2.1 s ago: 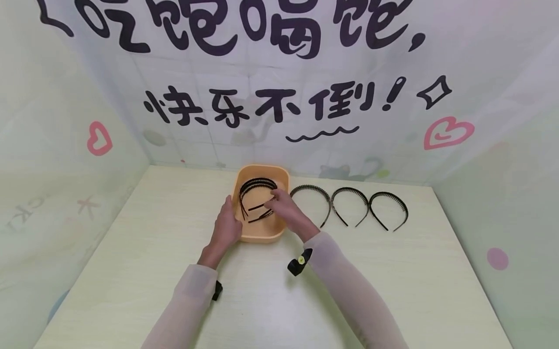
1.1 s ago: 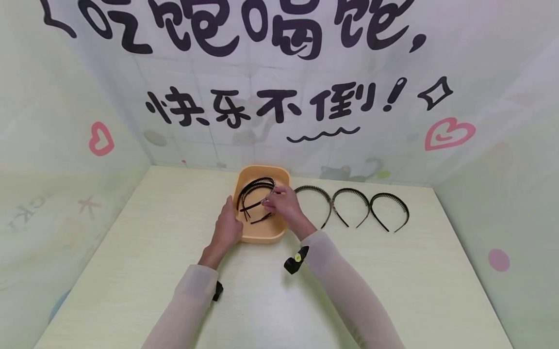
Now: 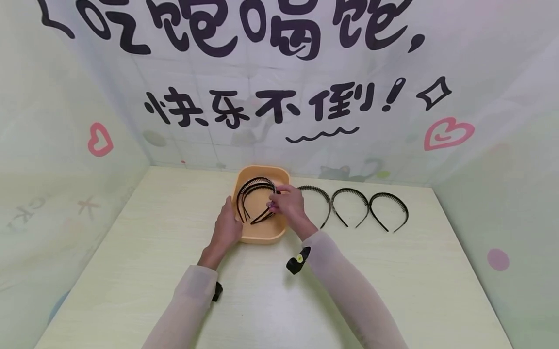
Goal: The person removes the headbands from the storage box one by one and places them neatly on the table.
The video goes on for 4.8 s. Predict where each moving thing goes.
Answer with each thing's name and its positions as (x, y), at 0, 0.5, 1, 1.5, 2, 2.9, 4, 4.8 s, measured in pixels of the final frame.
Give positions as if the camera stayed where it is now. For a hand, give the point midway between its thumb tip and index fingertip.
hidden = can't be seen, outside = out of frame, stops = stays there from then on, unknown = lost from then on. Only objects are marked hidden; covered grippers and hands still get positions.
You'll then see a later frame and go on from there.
black toothed headband: (256, 198) (263, 199) (276, 204) (287, 209) (298, 217) (310, 226) (310, 243) (311, 246)
right hand: (264, 192) (272, 193) (287, 197) (298, 202) (309, 213) (321, 222) (322, 236) (323, 239)

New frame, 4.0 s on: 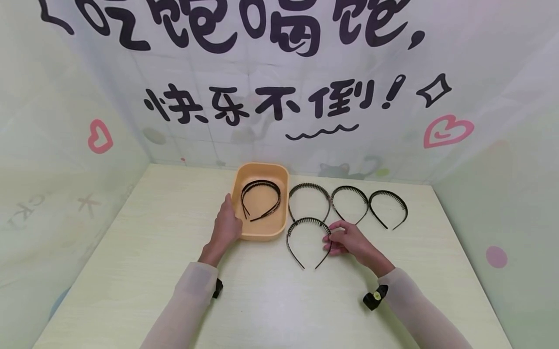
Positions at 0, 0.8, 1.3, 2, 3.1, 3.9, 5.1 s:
right hand: (321, 233) (322, 236) (323, 237) (320, 224) (270, 197) (256, 192) (265, 192)

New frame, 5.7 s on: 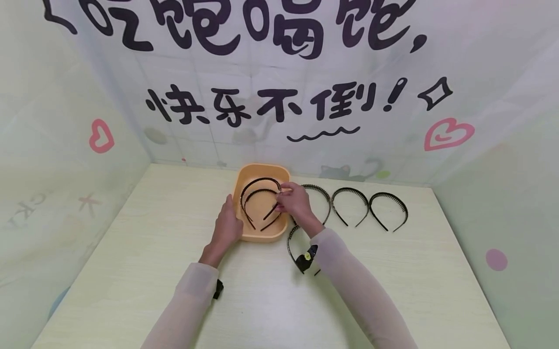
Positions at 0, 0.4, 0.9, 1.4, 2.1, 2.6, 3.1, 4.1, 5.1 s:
black toothed headband: (261, 198) (268, 198) (281, 201) (299, 201) (320, 213) (336, 224) (348, 233) (356, 248) (356, 251)
right hand: (270, 192) (278, 193) (292, 198) (307, 200) (330, 211) (345, 221) (357, 230) (366, 243) (367, 246)

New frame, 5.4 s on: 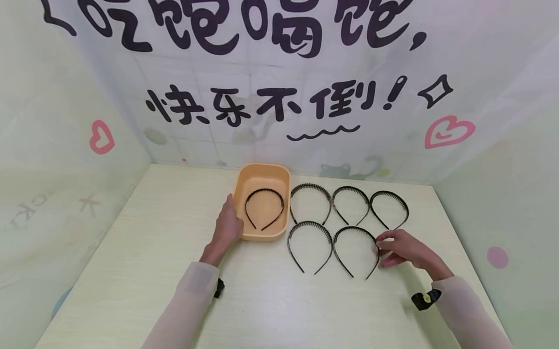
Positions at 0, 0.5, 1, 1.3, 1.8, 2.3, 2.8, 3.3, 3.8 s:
right hand: (368, 244) (367, 243) (363, 231) (348, 221) (310, 207) (278, 200) (262, 198) (255, 199) (256, 197)

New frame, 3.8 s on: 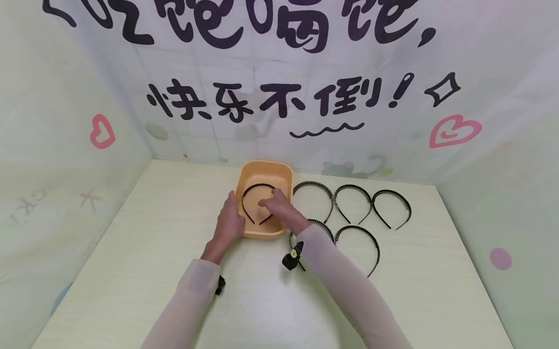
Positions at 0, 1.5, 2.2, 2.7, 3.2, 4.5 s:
black toothed headband: (260, 203) (256, 201) (257, 202) (263, 200) (276, 200) (337, 208)
right hand: (258, 195) (261, 191) (263, 192) (271, 187) (285, 187) (346, 198)

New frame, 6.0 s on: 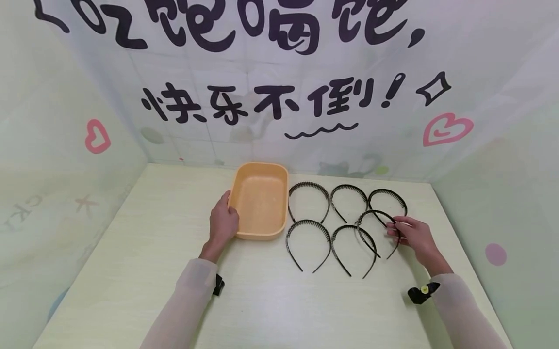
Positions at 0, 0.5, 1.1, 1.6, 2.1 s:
black toothed headband: (379, 233) (390, 243) (402, 249) (402, 253) (400, 254)
right hand: (386, 220) (396, 230) (408, 234) (408, 240) (408, 242)

